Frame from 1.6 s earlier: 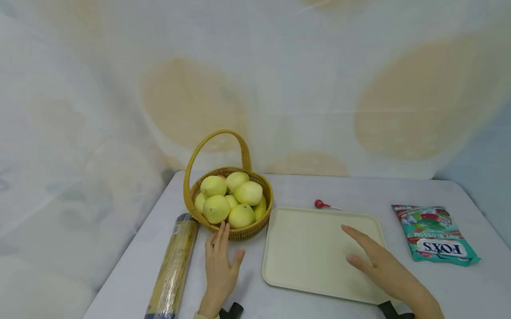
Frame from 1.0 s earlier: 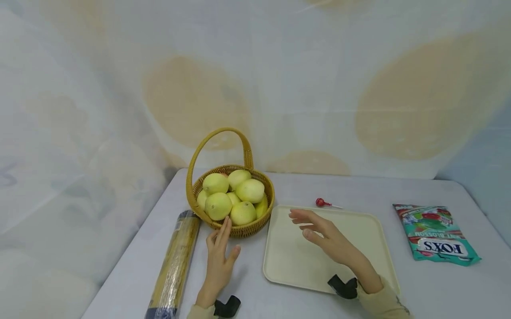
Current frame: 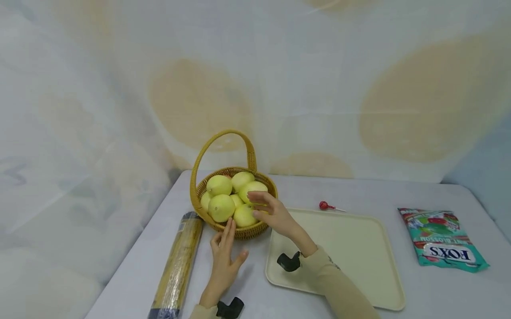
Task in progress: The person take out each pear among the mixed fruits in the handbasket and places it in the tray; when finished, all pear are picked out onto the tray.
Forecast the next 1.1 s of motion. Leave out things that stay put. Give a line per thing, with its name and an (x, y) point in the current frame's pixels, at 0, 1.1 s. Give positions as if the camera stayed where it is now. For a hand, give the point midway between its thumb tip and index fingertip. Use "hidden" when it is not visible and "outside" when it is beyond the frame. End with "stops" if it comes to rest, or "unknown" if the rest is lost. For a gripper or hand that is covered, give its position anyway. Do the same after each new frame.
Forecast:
right hand: (251, 202) (222, 201)

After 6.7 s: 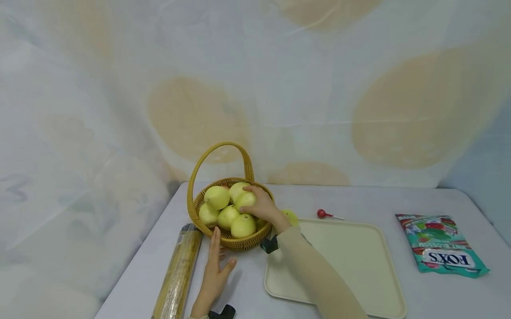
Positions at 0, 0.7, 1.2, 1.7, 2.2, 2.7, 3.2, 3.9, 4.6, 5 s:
yellow-green pear: (247, 202) (249, 201) (269, 192) (288, 195) (303, 203) (310, 210) (312, 219) (313, 227) stops
right hand: (243, 198) (246, 195) (266, 184) (286, 185) (301, 192) (310, 200) (311, 207) (321, 198) stops

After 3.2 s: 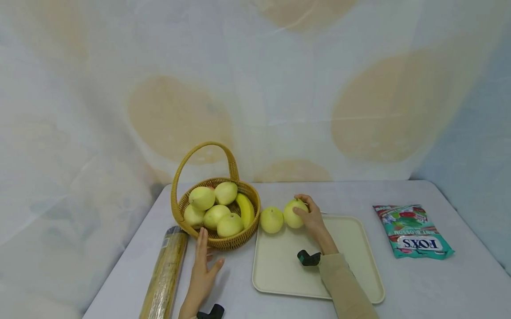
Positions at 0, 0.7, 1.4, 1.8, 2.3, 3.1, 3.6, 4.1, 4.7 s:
right hand: (295, 203) (305, 194) (305, 194) (304, 190) (289, 179) (270, 182) (257, 191) (248, 195) (231, 206)

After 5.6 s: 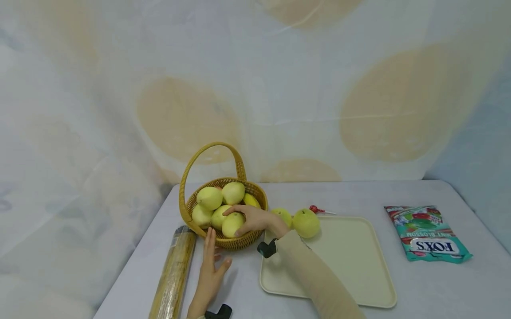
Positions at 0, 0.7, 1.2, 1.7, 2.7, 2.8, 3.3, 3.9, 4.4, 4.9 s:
yellow-green pear: (234, 225) (235, 221) (249, 210) (276, 197) (324, 198) (329, 199) (335, 214) (331, 220) stops
right hand: (230, 225) (232, 216) (251, 206) (281, 194) (329, 194) (332, 195) (335, 205) (332, 210) (329, 209) (338, 192)

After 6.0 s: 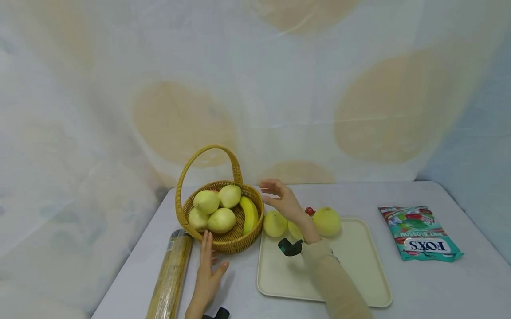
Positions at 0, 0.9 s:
right hand: (262, 190) (229, 189)

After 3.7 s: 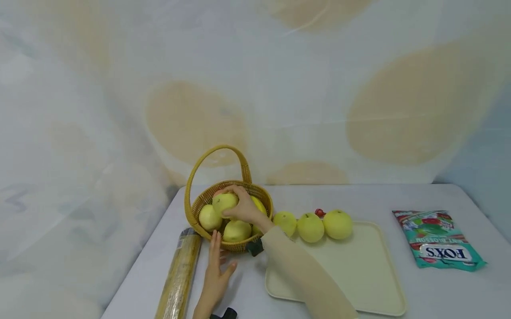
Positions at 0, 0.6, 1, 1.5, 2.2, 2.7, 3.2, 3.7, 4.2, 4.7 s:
yellow-green pear: (225, 203) (241, 196) (266, 187) (300, 182) (360, 186) (372, 204) (375, 217) (369, 226) stops
right hand: (222, 203) (242, 193) (268, 184) (304, 178) (364, 181) (374, 199) (378, 211) (372, 219) (372, 218) (376, 196)

